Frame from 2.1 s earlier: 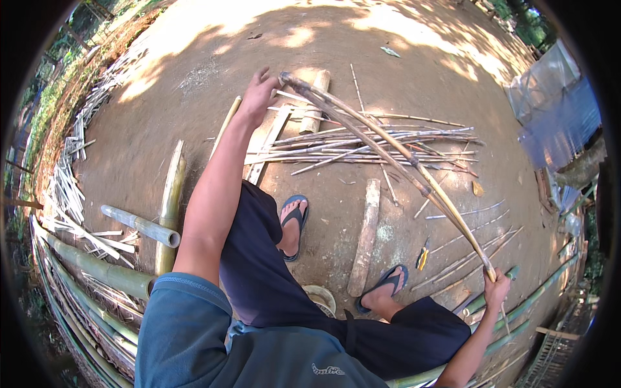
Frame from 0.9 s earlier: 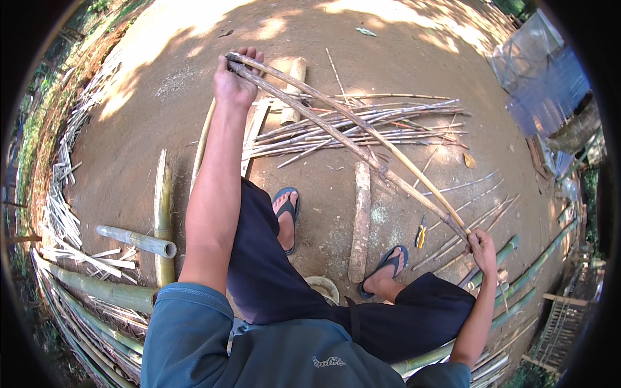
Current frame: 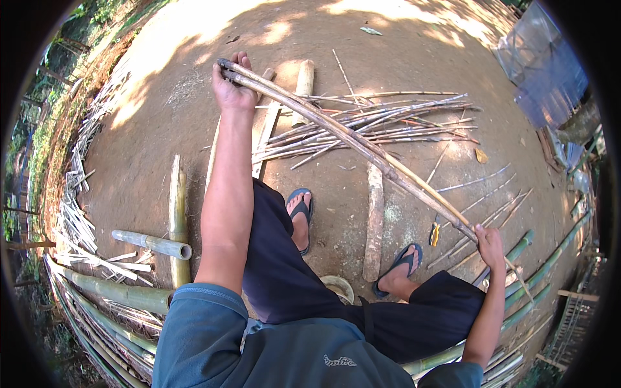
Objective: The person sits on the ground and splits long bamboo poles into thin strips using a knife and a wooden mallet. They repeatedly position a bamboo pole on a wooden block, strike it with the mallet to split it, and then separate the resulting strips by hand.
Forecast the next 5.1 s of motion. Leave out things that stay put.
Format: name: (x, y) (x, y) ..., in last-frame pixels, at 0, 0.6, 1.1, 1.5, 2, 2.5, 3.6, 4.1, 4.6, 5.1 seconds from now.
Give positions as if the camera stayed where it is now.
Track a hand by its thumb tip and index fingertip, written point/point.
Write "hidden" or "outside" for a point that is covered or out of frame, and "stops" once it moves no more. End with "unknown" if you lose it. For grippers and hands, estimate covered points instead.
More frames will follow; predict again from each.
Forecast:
long thin yellow bamboo cane: (374, 148) (375, 159) (372, 149) (377, 150) (415, 173) (416, 188) (382, 193) (389, 194) (376, 187) (378, 191)
shorter brownish bamboo stick: (354, 145) (356, 154) (353, 152) (354, 152) (373, 167) (361, 173) (327, 183) (354, 204) (339, 196) (335, 199)
left hand: (213, 68)/(232, 57) (209, 74)/(221, 67) (202, 83)/(216, 75) (206, 77)/(214, 75) (194, 76)/(198, 80) (182, 94)/(185, 98) (184, 122)/(182, 131) (352, 207)/(356, 190) (346, 197)/(342, 192) (345, 200)/(343, 194)
right hand: (477, 225)/(483, 243) (467, 232)/(480, 236) (470, 226)/(484, 222) (473, 229)/(488, 223) (469, 227)/(486, 218) (438, 214)/(456, 207) (398, 215)/(415, 211) (353, 208)/(366, 200) (387, 221)/(381, 198) (447, 253)/(437, 221)

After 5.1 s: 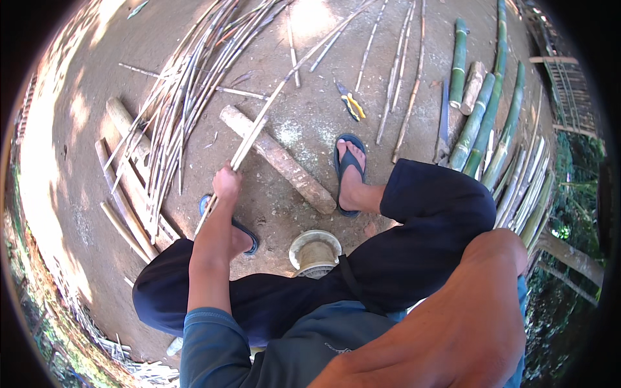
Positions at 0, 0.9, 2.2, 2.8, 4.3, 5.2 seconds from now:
long thin yellow bamboo cane: (254, 128) (266, 129) (263, 144) (263, 141) stops
shorter brownish bamboo stick: (228, 179) (220, 180) (219, 192) (215, 192) (224, 181) (227, 177)
hand saw with wooden handle: (443, 131) (441, 139) (458, 78) (315, 172) (313, 172) (318, 176)
left hand: (235, 171)/(229, 168) (227, 177)/(223, 171) (232, 173)/(234, 172) (229, 173)/(232, 172) (279, 140)/(272, 132) (280, 139)/(276, 134)
right hand: (285, 308)/(209, 305) (427, 168)/(433, 158) (493, 148)/(496, 138) (336, 207)/(340, 199) (332, 205)/(335, 201) (337, 209)/(339, 206)

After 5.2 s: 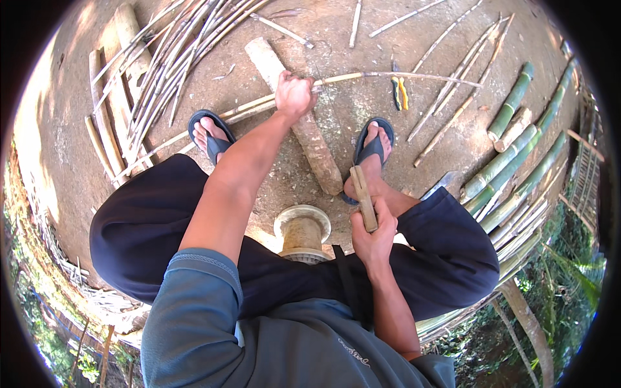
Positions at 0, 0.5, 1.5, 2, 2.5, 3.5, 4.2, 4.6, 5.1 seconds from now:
long thin yellow bamboo cane: (296, 89) (304, 77) (302, 79) (323, 110) (320, 126) (316, 131) (317, 127) (315, 128) (318, 124)
shorter brownish bamboo stick: (236, 117) (235, 111) (197, 145) (224, 163) (228, 169) (230, 171) (234, 168) (233, 170) (237, 164)
hand saw with wooden handle: (354, 167) (351, 154) (350, 229) (350, 232) (351, 247) (347, 251) (346, 246) (348, 256) (342, 222)
left hand: (313, 95)/(309, 88) (308, 86)/(305, 79) (302, 97)/(294, 87) (319, 131)/(312, 120) (323, 144)/(319, 133) (321, 144)/(318, 134) (320, 141)/(317, 132) stops
right hand: (360, 210)/(363, 207) (357, 199)/(361, 197) (351, 281)/(349, 275) (351, 284)/(351, 282) (351, 290)/(350, 288) (348, 293)/(346, 291) (349, 288)/(349, 287) (347, 289)/(349, 288) (349, 273)/(350, 271)

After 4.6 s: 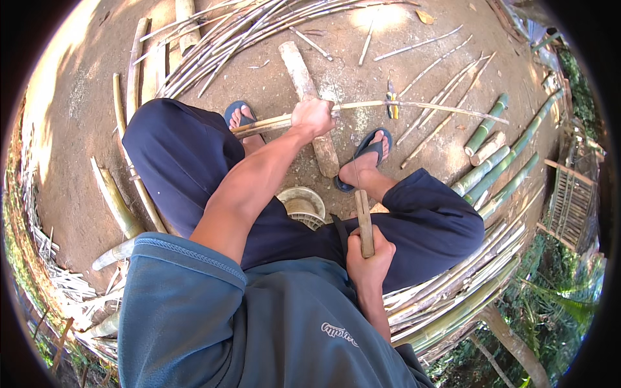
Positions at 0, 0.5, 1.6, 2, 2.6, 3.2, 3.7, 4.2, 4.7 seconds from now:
long thin yellow bamboo cane: (330, 108) (333, 105) (331, 105) (326, 100) (330, 102) (328, 104) (326, 104) (327, 98) (319, 97)
hand saw with wooden handle: (359, 184) (355, 155) (355, 164) (356, 177) (354, 146) (352, 164) (354, 169) (348, 149) (353, 174)
left hand: (332, 116)/(330, 112) (335, 114)/(331, 112) (329, 113)/(326, 108) (327, 114)/(324, 110) (327, 115)/(327, 110) (329, 115)/(325, 112) (327, 116)/(324, 112) (324, 111)/(323, 106) (317, 109)/(313, 104)
right hand: (357, 219)/(358, 222) (359, 206)/(359, 207) (356, 210)/(357, 210) (357, 216)/(358, 218) (357, 193)/(358, 195) (355, 211)/(355, 211) (354, 209)/(356, 211) (353, 196)/(354, 198) (359, 220)/(359, 220)

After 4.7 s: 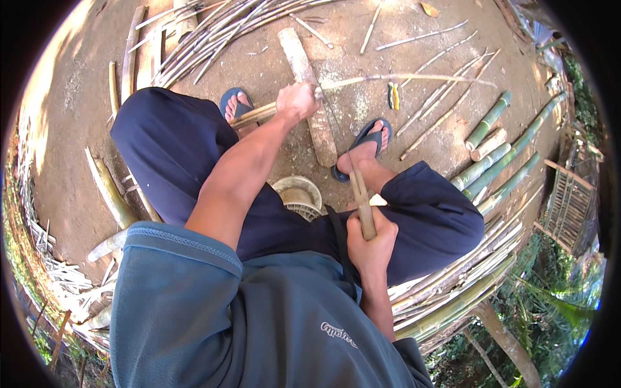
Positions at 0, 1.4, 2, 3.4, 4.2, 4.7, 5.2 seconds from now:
long thin yellow bamboo cane: (318, 87) (306, 79) (303, 77) (290, 69) (293, 77) (293, 77) (278, 76)
shorter brownish bamboo stick: (247, 120) (277, 82) stops
hand saw with wooden handle: (351, 167) (341, 104) stops
left hand: (316, 99)/(312, 94) (316, 84)/(309, 74) (318, 79)/(313, 75) (321, 69)/(315, 70) (316, 78)/(313, 72) (318, 74)/(315, 71) (311, 71)/(308, 65)
right hand: (356, 215)/(356, 215) (345, 138)/(345, 140) (345, 134)/(344, 136) (347, 134)/(344, 134) (338, 131)/(336, 132) (338, 135)/(336, 137) (346, 135)/(343, 137)

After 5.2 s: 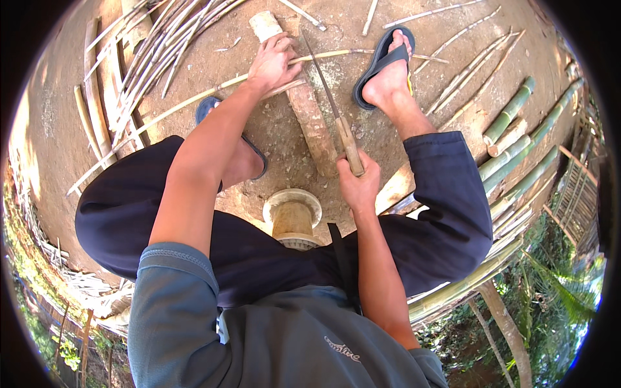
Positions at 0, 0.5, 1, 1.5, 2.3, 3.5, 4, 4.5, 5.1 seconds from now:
long thin yellow bamboo cane: (257, 74) (248, 65) (253, 57) (252, 57) (251, 55) (250, 60) stops
hand saw with wooden handle: (337, 114) (315, 102) (322, 95) (324, 87) (320, 87) (319, 87) (323, 93) (322, 87) (326, 98)
left hand: (299, 63)/(294, 54) (271, 54)/(263, 56) (273, 43)/(263, 57) (273, 40)/(262, 55) (274, 36)/(266, 47) (275, 40)/(268, 52) stops
right hand: (344, 160)/(341, 161) (324, 148)/(322, 148) (331, 138)/(329, 138) (336, 132)/(335, 134) (330, 133)/(328, 136) (330, 136)/(328, 139) (333, 137)/(332, 140) (333, 133)/(333, 136) (335, 139)/(334, 141)

